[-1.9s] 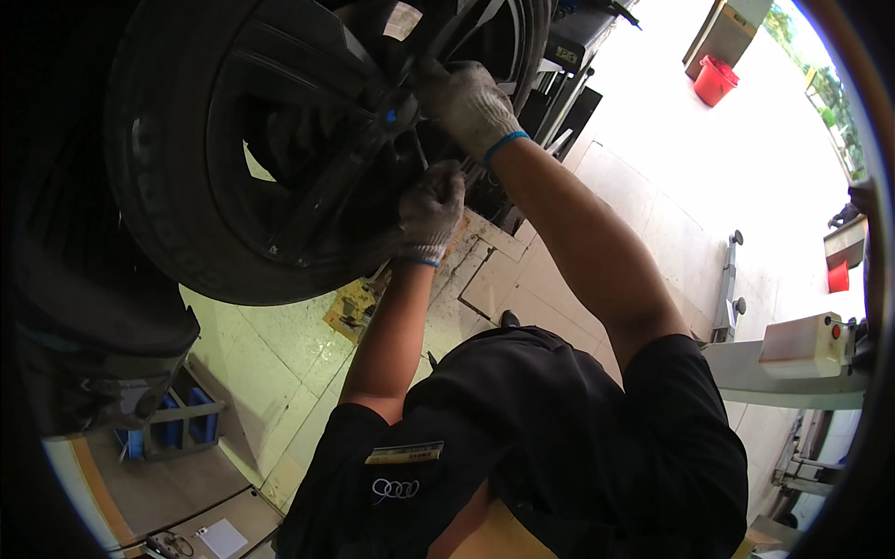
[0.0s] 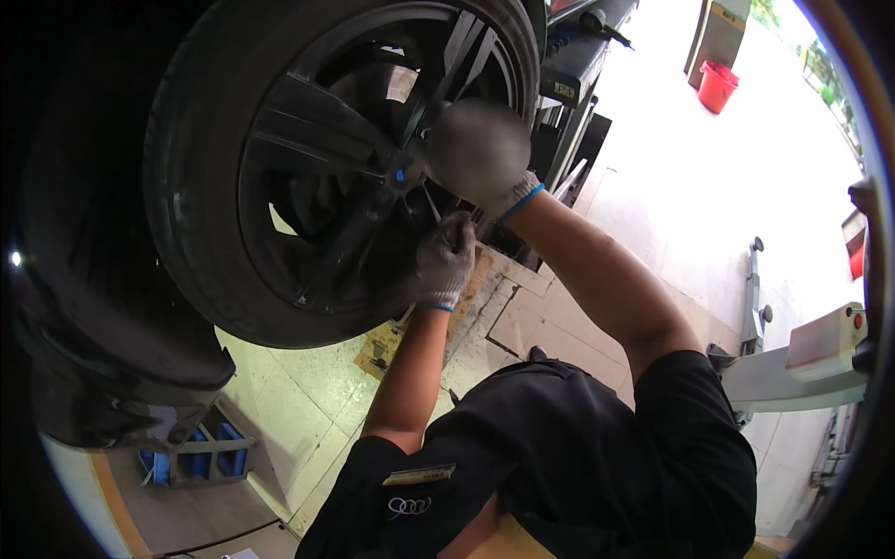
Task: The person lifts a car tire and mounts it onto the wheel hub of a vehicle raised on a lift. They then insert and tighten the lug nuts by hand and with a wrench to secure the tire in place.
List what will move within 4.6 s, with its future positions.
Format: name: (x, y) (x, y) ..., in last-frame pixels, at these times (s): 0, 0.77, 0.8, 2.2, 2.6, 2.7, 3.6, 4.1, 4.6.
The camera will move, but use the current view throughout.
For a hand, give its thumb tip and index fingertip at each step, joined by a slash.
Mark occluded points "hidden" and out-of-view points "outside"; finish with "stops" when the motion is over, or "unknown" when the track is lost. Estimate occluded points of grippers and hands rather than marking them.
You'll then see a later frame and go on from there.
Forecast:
chrome socket: (425, 137) (424, 138) (424, 138) (419, 141) (411, 147) (416, 151) (457, 188) (474, 205) (522, 235)
left hand: (470, 223)/(466, 220) (466, 224)/(464, 222) (467, 223)/(463, 222) (466, 227)/(464, 224) (466, 227)/(465, 223) (465, 227)/(464, 225) (468, 243)/(463, 235) (473, 239)/(469, 229) (477, 236)/(473, 228)
right hand: (423, 152)/(439, 129) (438, 152)/(443, 129) (437, 151)/(442, 127) (424, 152)/(433, 127) (417, 159)/(436, 134) (415, 160)/(436, 135) (465, 194)/(470, 185) (486, 207)/(488, 210) (536, 231)/(524, 240)

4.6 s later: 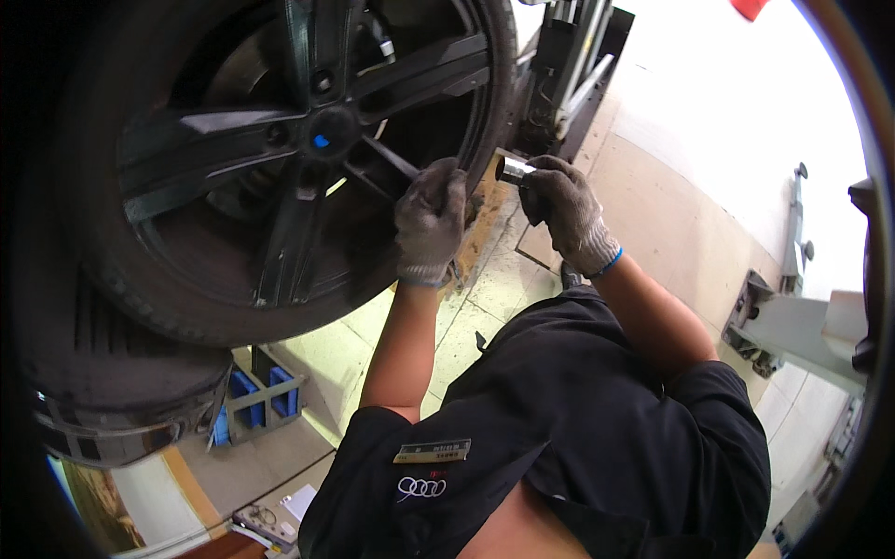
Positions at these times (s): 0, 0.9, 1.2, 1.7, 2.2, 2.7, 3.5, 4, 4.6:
black car wheel with tire: (296, 140) (337, 67) (337, 67) (337, 67) (337, 67) (337, 67) (337, 67) (299, 131) (300, 132)
chrome socket: (515, 172) (676, 86) (673, 48) outside (680, 59) (683, 200) hidden hidden hidden
dark lug bolt: hidden outside outside outside (729, 28) (758, 208) hidden hidden hidden
left hand: (459, 177)/(455, 166) (644, 23)/(624, 13) outside outside (708, 62)/(688, 36) (708, 213)/(695, 202) (473, 280)/(448, 275) (431, 240)/(409, 213) (439, 249)/(428, 225)
right hand: (532, 167)/(518, 177) (687, 88)/(669, 93) (681, 48)/(669, 51) outside (689, 52)/(682, 73) (705, 184)/(668, 219) (529, 2)/outside unknown

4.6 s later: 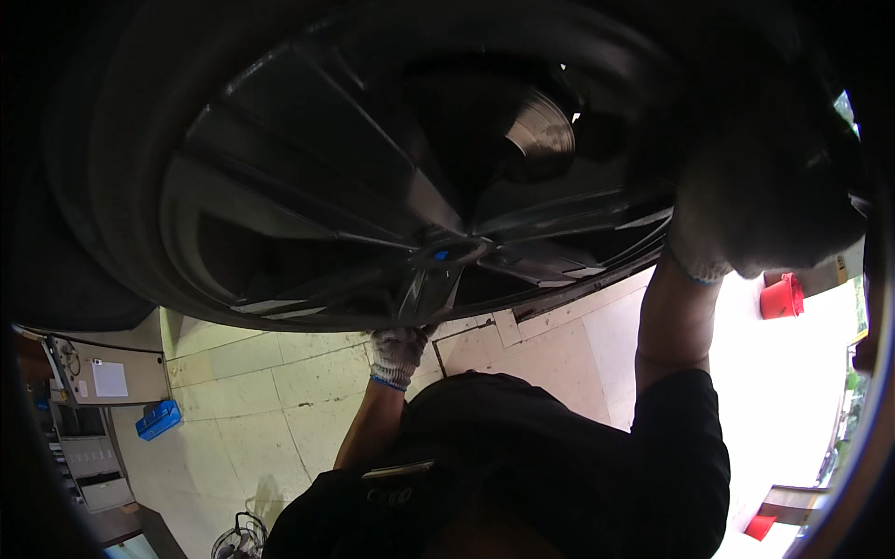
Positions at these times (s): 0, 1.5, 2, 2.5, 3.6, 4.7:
black car wheel with tire: (427, 189) (426, 201) (396, 182) (414, 203) (384, 170) (375, 166)
left hand: (402, 333)/(410, 306) (401, 303)/(424, 318) (403, 308)/(428, 315) (411, 299)/(431, 306) (413, 310)/(435, 299) (429, 311)/(452, 306)
right hand: (771, 95)/(818, 99) (771, 58)/(803, 59) unknown

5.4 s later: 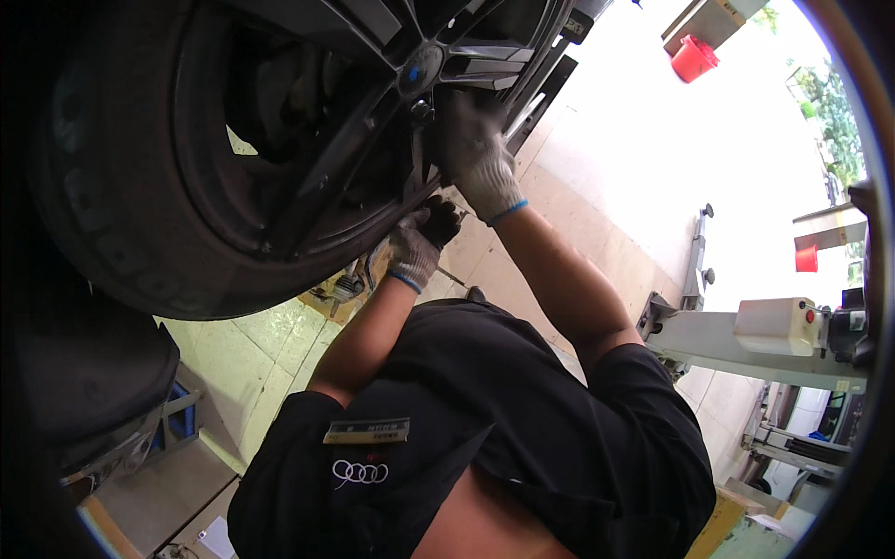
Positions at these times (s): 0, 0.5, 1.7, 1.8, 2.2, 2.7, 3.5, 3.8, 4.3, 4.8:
black car wheel with tire: (301, 123) (309, 122) (309, 118) (309, 118) (307, 115) (308, 113) (311, 110) (301, 101) stops
right hand: (428, 124)/(433, 110) (426, 133)/(433, 110) (425, 126)/(434, 106) (424, 128)/(433, 103) (416, 138)/(426, 125) (416, 123)/(424, 122) (422, 121)/(436, 113) (445, 112)/(441, 122) (429, 134)/(436, 104) (433, 125)/(423, 106)

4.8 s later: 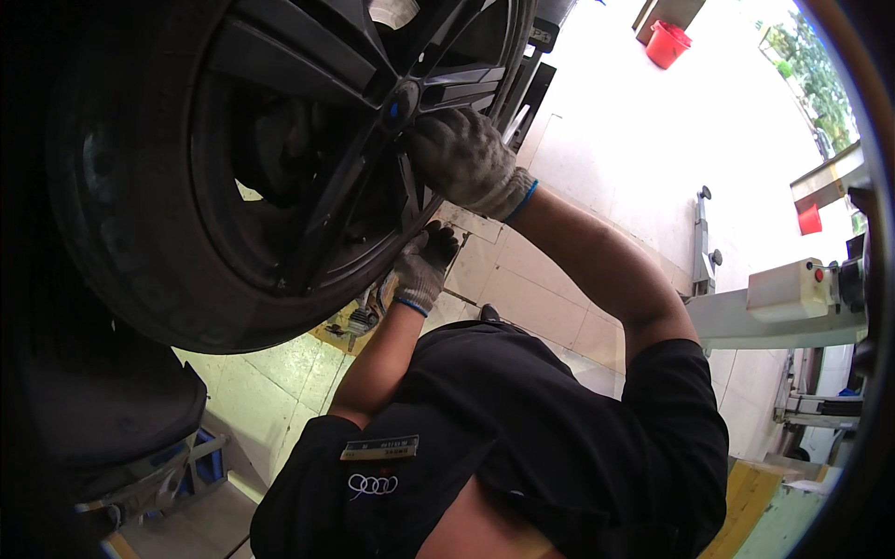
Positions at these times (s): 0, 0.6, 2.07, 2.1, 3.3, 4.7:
black car wheel with tire: (291, 145) (293, 152) (285, 153) (286, 154) (283, 155) (279, 166)
right hand: (419, 154)/(408, 137) (426, 154)/(424, 132) (427, 172)/(417, 154) (427, 170)/(418, 153) (429, 159)/(415, 146) (412, 166)/(406, 143)

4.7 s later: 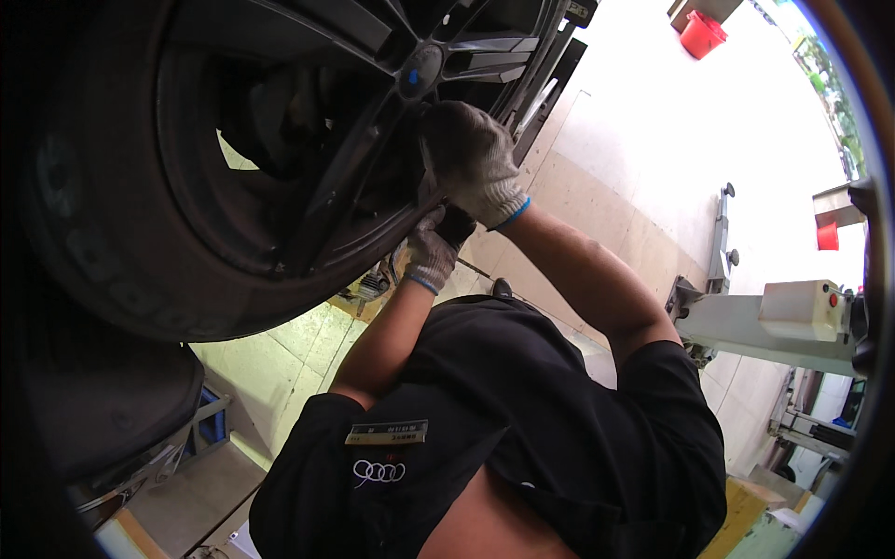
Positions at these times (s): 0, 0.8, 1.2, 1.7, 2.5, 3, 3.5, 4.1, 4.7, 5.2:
black car wheel with tire: (291, 131) (293, 128) (288, 130) (291, 126) (289, 134) (292, 132) (294, 136) (295, 141) (283, 123) (283, 113)
right hand: (431, 138)/(427, 113) (437, 135)/(429, 114) (421, 141)/(422, 118) (443, 131)/(438, 115) (435, 160)/(422, 133) (448, 126)/(435, 117) (431, 157)/(430, 141) (449, 131)/(433, 116) (436, 121)/(444, 101) (422, 134)/(428, 94)

